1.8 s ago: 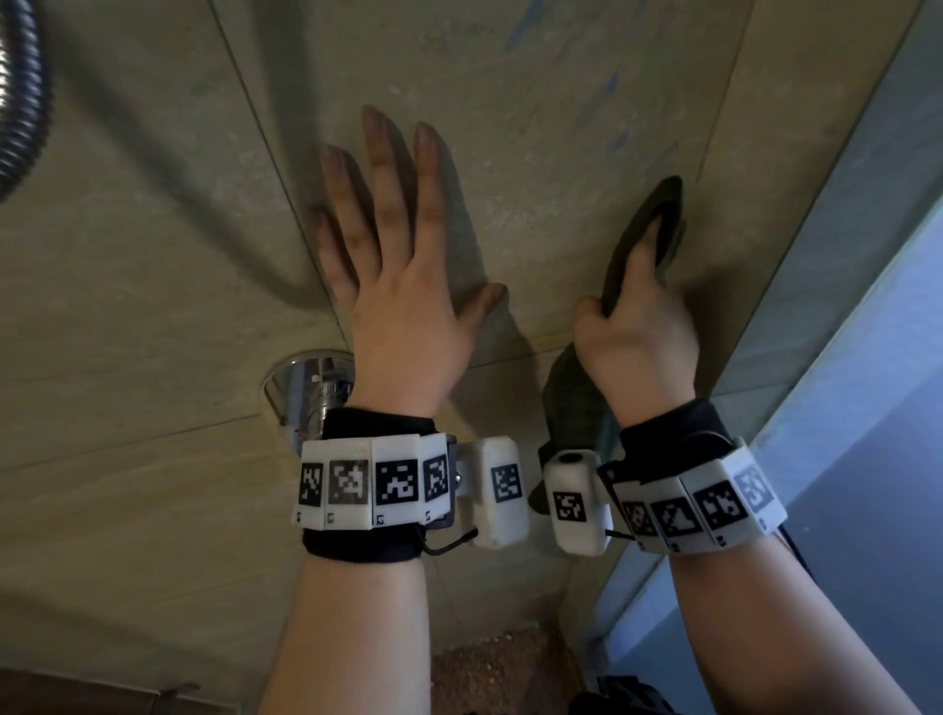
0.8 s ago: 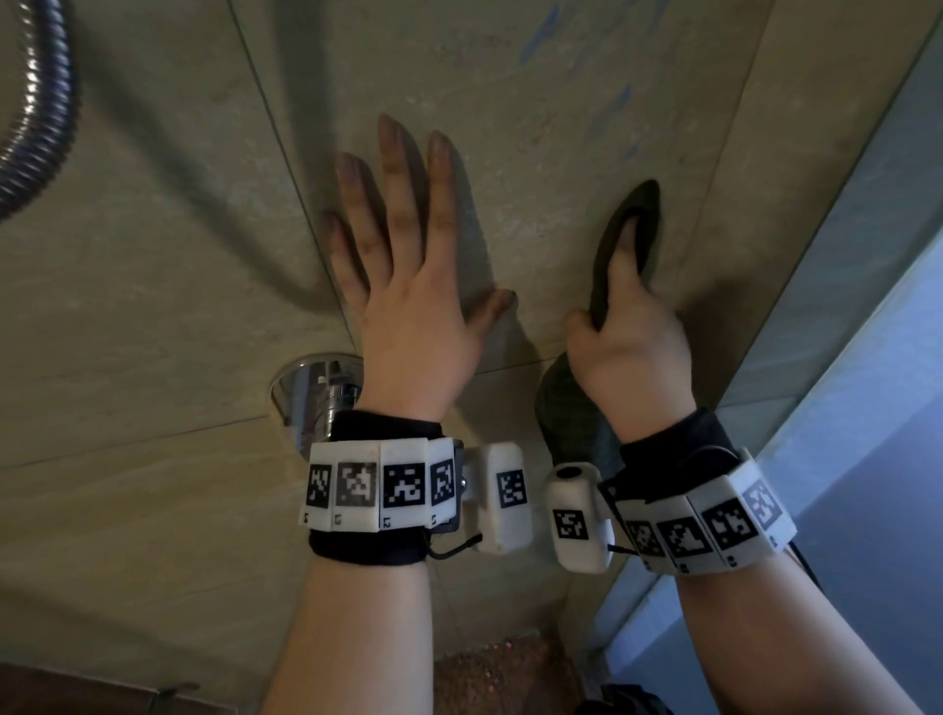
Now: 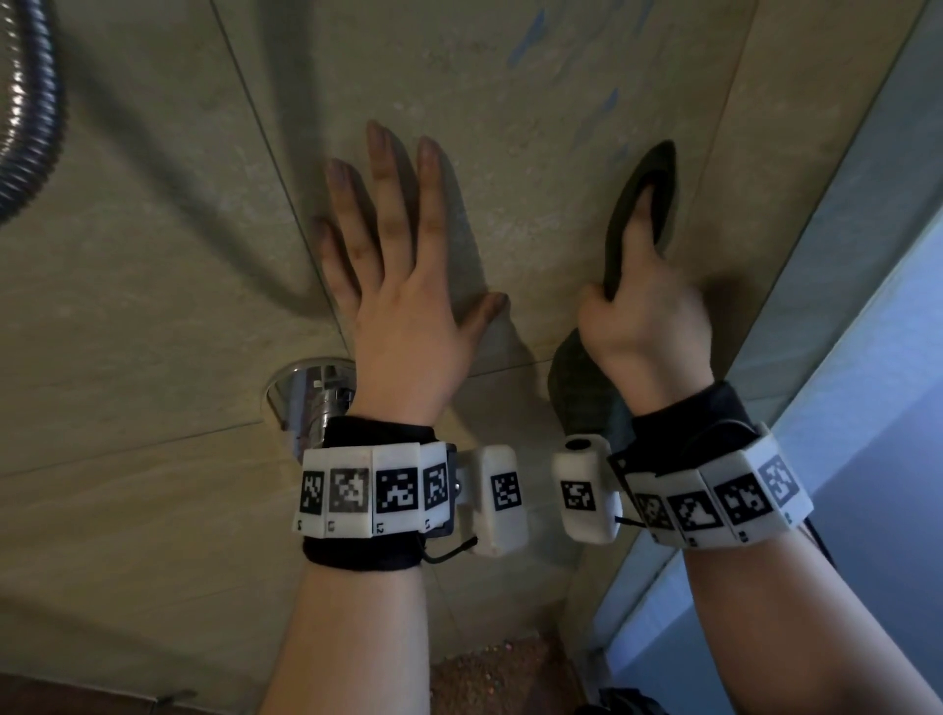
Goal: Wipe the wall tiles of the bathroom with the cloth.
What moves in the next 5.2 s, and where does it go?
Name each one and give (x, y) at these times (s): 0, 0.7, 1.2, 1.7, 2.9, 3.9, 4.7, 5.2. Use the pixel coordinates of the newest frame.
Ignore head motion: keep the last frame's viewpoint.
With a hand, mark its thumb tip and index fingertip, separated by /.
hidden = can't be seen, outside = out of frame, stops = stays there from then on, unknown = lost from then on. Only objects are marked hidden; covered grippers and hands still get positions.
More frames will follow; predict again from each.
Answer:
dark green cloth: (616, 251) (560, 265) (566, 273) (617, 253) (557, 226) (601, 234) (539, 238) (512, 197)
left hand: (505, 288)/(410, 156) (505, 288)/(410, 157) (504, 289)/(409, 157) (506, 293)/(413, 157) (525, 251)/(384, 94) (522, 254)/(390, 99) (496, 212)/(379, 15) (497, 183)/outside
right hand: (590, 282)/(657, 178) (552, 298)/(569, 202) (546, 309)/(591, 204) (589, 284)/(659, 184) (538, 258)/(565, 145) (571, 263)/(625, 152) (526, 273)/(543, 155) (506, 227)/(489, 103)

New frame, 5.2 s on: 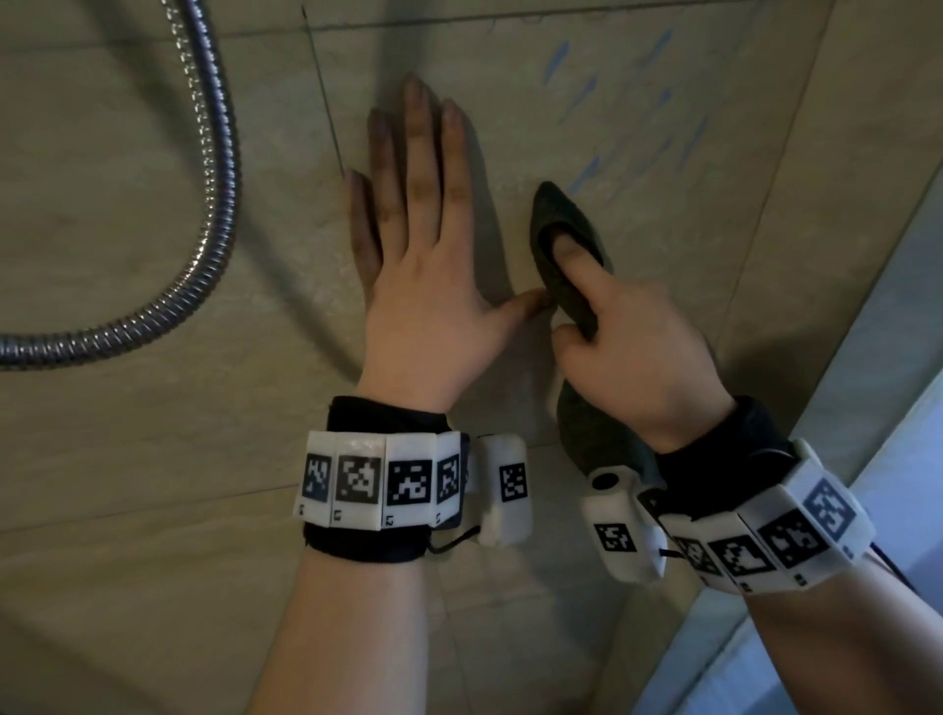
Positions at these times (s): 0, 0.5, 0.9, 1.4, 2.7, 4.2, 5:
dark green cloth: (564, 295) (548, 301) (591, 280) (672, 236) (589, 383) (692, 339) (671, 210)
left hand: (551, 283)/(429, 116) (541, 280)/(430, 114) (549, 292)/(434, 110) (543, 302)/(434, 110) (601, 230)/(596, 235) (582, 261)/(581, 276) (375, 171)/(356, 44)
right hand: (558, 320)/(547, 217) (542, 334)/(538, 227) (570, 316)/(603, 200) (643, 270)/(697, 144) (567, 323)/(525, 233) (673, 278)/(773, 127) (460, 192)/(471, 133)

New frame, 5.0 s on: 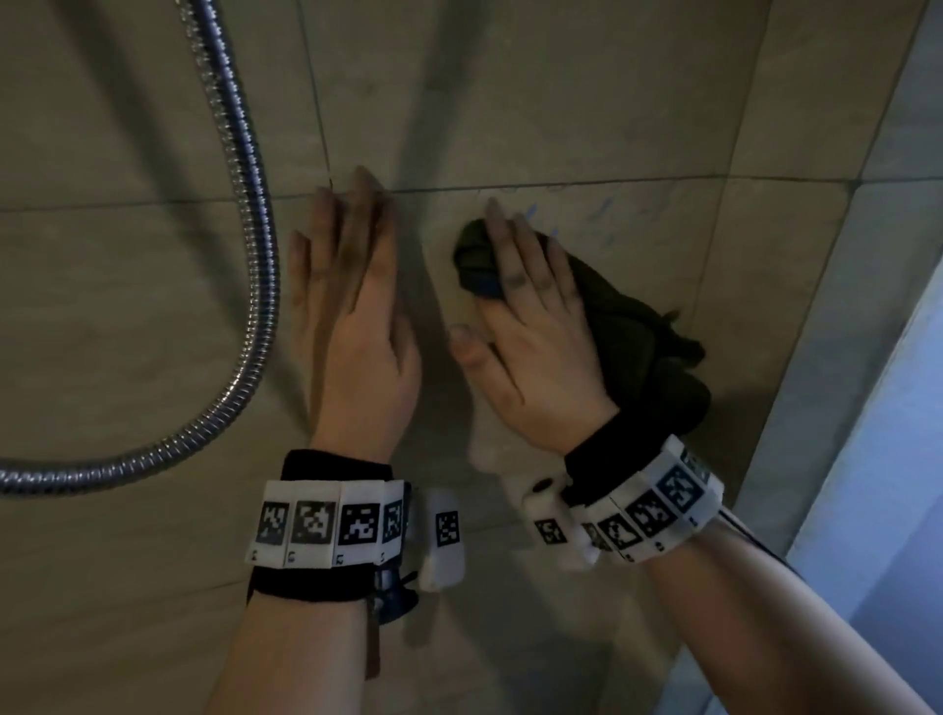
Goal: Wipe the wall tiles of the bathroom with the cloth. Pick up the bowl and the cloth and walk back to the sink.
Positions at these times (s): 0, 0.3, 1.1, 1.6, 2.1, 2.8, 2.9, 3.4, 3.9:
dark green cloth: (622, 332) (658, 276) (711, 278) (688, 277) (598, 400) (476, 674) outside outside outside
left hand: (379, 292)/(370, 201) (376, 285)/(355, 190) (434, 256)/(381, 181) (428, 257)/(382, 183) (419, 304)/(404, 226) (445, 598)/(453, 568) (436, 677)/(444, 651) outside outside
right hand: (454, 316)/(459, 261) (497, 237)/(500, 192) (607, 203)/(602, 182) (565, 220)/(561, 172) (484, 365)/(477, 345) (477, 607)/(466, 549) (466, 680)/(447, 619) outside outside

